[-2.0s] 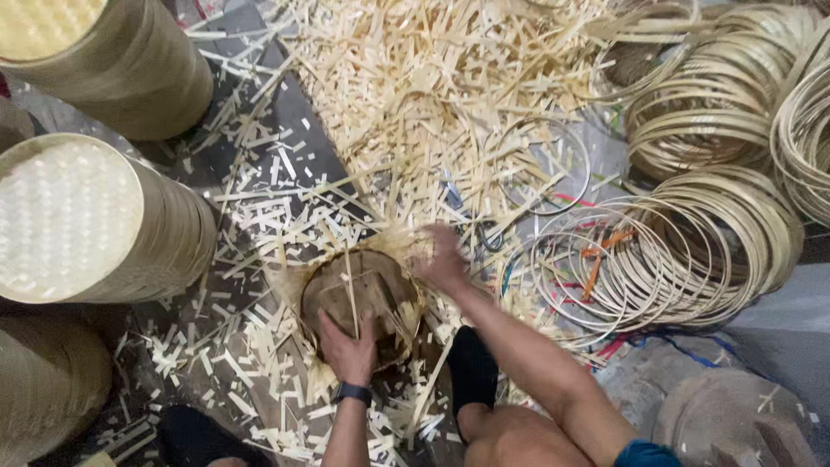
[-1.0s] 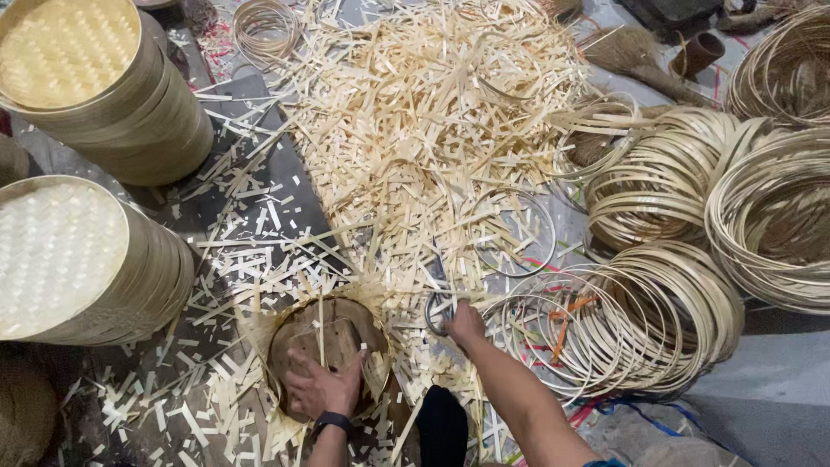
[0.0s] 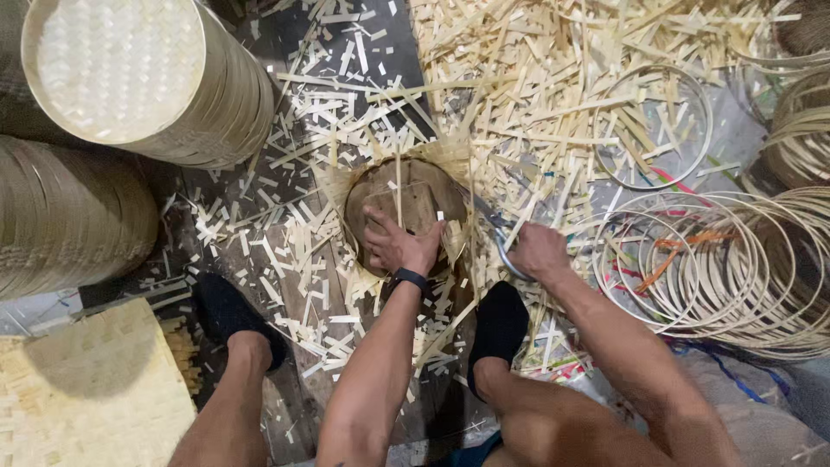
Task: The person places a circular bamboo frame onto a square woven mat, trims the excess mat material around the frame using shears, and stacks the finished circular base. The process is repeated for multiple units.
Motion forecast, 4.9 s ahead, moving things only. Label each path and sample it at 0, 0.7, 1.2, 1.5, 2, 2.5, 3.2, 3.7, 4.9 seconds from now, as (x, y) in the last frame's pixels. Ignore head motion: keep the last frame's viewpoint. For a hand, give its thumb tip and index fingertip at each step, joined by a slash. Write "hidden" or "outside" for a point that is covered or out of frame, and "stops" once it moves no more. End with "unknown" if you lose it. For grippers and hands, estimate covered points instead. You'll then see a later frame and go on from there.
metal shears: (501, 231) (487, 193) (495, 189) (482, 181) (493, 185) (491, 198) (465, 198) (462, 200) (459, 200)
round wooden mold: (405, 213) (409, 222) (414, 228) (413, 232) (413, 242) (409, 248) (409, 255) (405, 258) (397, 262)
round woven bamboo tray: (405, 213) (411, 222) (416, 228) (415, 231) (415, 241) (411, 246) (411, 254) (408, 256) (399, 259)
left hand: (441, 224)/(360, 207) (441, 245)/(371, 201) (435, 267)/(384, 201) (433, 274)/(388, 201) (425, 284)/(395, 207) (444, 277)/(408, 210) (410, 306)/(430, 234) (451, 267)/(392, 219) (420, 300)/(378, 229)
right hand: (513, 249)/(526, 254) (494, 212)/(508, 212) (506, 210)/(515, 207) (491, 211)/(496, 179) (503, 215)/(515, 192) (494, 222)/(509, 220) (475, 221)/(494, 220) (471, 217)/(485, 213) (467, 222)/(487, 194)

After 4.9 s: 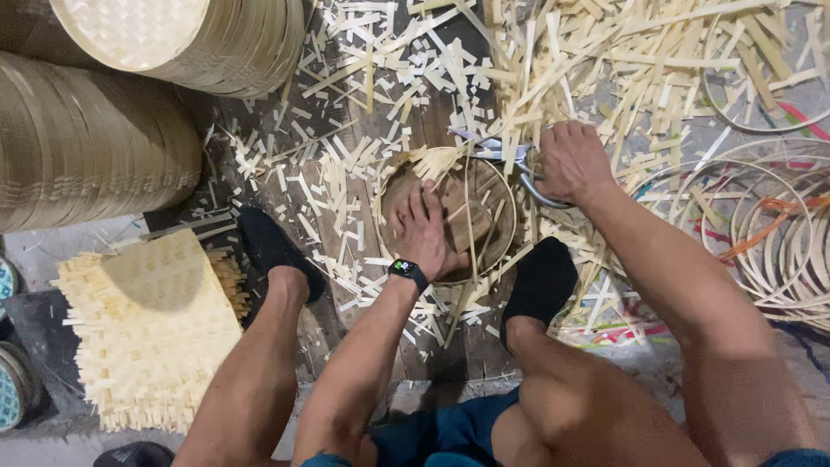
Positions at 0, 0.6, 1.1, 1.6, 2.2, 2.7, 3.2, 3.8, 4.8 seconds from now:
metal shears: (519, 157) (510, 169) (527, 183) (515, 170) (510, 163) (559, 142) (615, 117) stops
left hand: (467, 261)/(425, 183) (460, 266)/(440, 183) (476, 245)/(415, 178) (470, 261)/(432, 179) (453, 276)/(457, 189) (435, 272)/(463, 199) (452, 165)/(445, 163) (400, 166)/(393, 169) (396, 245)/(405, 243)
right hand: (530, 175)/(560, 142) (535, 180)/(552, 170) (544, 179)/(557, 184) (541, 183)/(548, 168) (536, 158)/(536, 163) (569, 118)/(579, 123) (515, 216)/(520, 210) (504, 227)/(518, 218) (501, 237)/(502, 246)

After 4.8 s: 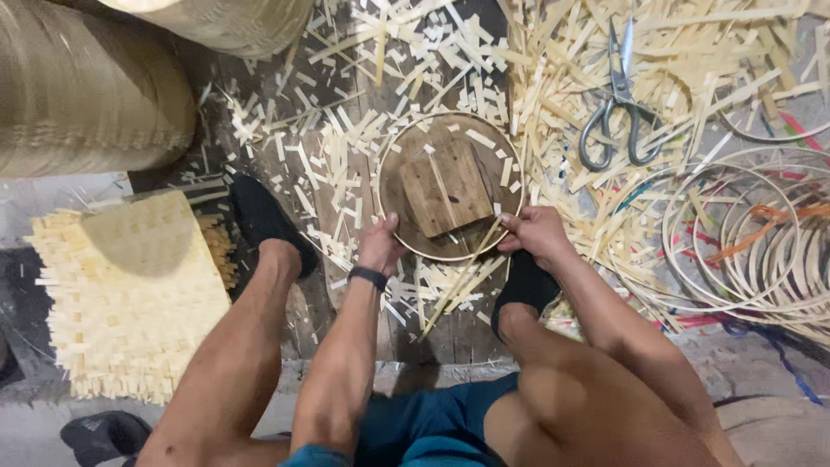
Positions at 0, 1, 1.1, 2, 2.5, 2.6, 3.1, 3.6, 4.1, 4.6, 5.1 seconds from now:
round wooden mold: (449, 185) (498, 160) (499, 157) (515, 173) (478, 170) (479, 172) (470, 172) (461, 172) (453, 172) stops
round woven bamboo tray: (449, 185) (482, 132) (486, 126) (469, 153) (339, 143) (361, 149) (450, 177) (448, 130) outside outside outside
left hand: (393, 216)/(402, 215) (448, 185)/(433, 140) (442, 161)/(437, 125) (423, 157)/(422, 146) (227, 137)/(256, 149) (253, 144)/(273, 151) (404, 99)/(400, 91) (489, 224)/(491, 191) (254, 41)/(280, 21) outside (186, 38)/outside
right hand: (502, 216)/(502, 225) (478, 183)/(534, 139) (472, 184)/(533, 143) (509, 218)/(555, 150) (518, 190)/(496, 175) (548, 181)/(506, 181) (533, 234)/(533, 231) (537, 232)/(537, 230) stops

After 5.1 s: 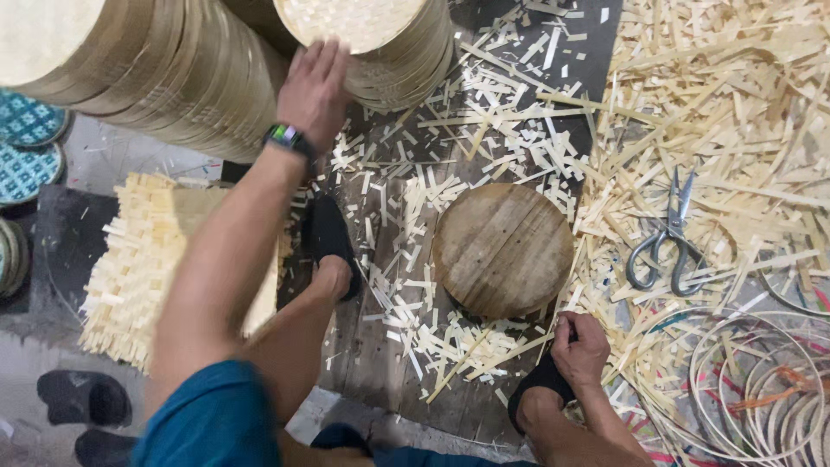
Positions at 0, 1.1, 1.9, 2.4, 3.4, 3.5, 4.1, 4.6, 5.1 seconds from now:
round woven bamboo tray: (353, 10) (337, 46) stops
square woven bamboo mat: (162, 266) (495, 249) (492, 230) (504, 234) stops
thin bamboo hoop: hidden hidden hidden hidden (579, 272) (558, 268) (516, 219) (508, 238) (508, 239)
left hand: (341, 89)/(342, 44) (455, 314)/(472, 289) (426, 233)/(415, 229) (410, 181)/(391, 165) (451, 185)/(443, 220) (451, 193)/(447, 225) (426, 192)/(426, 198) (440, 228)/(434, 220) (442, 230)/(434, 222)
right hand: (563, 319)/(563, 316) (592, 272)/(580, 270) (690, 295)/(705, 294) outside (728, 231)/(698, 247) (697, 221)/(679, 248) (609, 232)/(614, 220) (581, 249)/(585, 240) (579, 249)/(587, 244)

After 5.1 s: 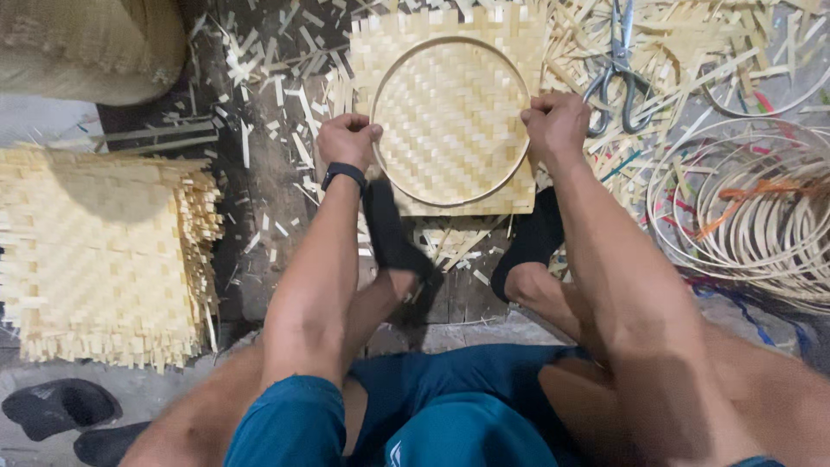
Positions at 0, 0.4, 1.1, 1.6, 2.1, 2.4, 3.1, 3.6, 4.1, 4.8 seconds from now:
square woven bamboo mat: (447, 112) (447, 112) (441, 115) (452, 111) (455, 113) (454, 115) (448, 133) (443, 134) (452, 125) (456, 133)
left hand: (377, 129)/(366, 123) (379, 127)/(371, 118) (434, 73)/(429, 46) (441, 49)/(439, 44) (440, 55)/(441, 52) (443, 55)/(444, 51) (435, 54)/(420, 53) (368, 111)/(368, 129) (380, 111)/(381, 126) (346, 125)/(326, 117)
right hand: (528, 111)/(536, 104) (533, 110)/(538, 102) (443, 213)/(421, 149) (422, 211)/(428, 149) (426, 199)/(425, 160) (423, 182)/(423, 156) (481, 9)/(466, 13) (374, 78)/(420, 89) (417, 214)/(400, 159) (585, 124)/(631, 110)

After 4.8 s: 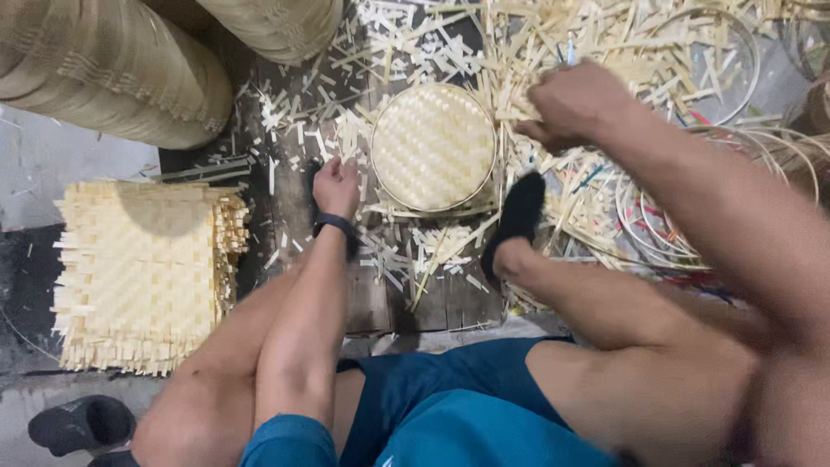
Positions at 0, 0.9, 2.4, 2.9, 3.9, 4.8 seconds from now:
metal shears: (568, 58) (568, 58) (561, 117) (579, 180) (535, 164) (532, 139)
square woven bamboo mat: (433, 148) (444, 148) (450, 155) (448, 148) (447, 148) (454, 153)
thin bamboo hoop: (433, 148) (444, 151) (450, 156) (448, 149) (447, 150) (454, 154)
left hand: (353, 161)/(338, 159) (361, 153)/(368, 158) (472, 194)/(437, 130) (475, 158)/(408, 138) (480, 170)/(432, 131) (474, 194)/(456, 135)
right hand: (527, 130)/(561, 118) (513, 127)/(504, 141) (547, 162)/(578, 149) (560, 204)/(584, 203) (532, 179)/(549, 180) (533, 158)/(551, 141)

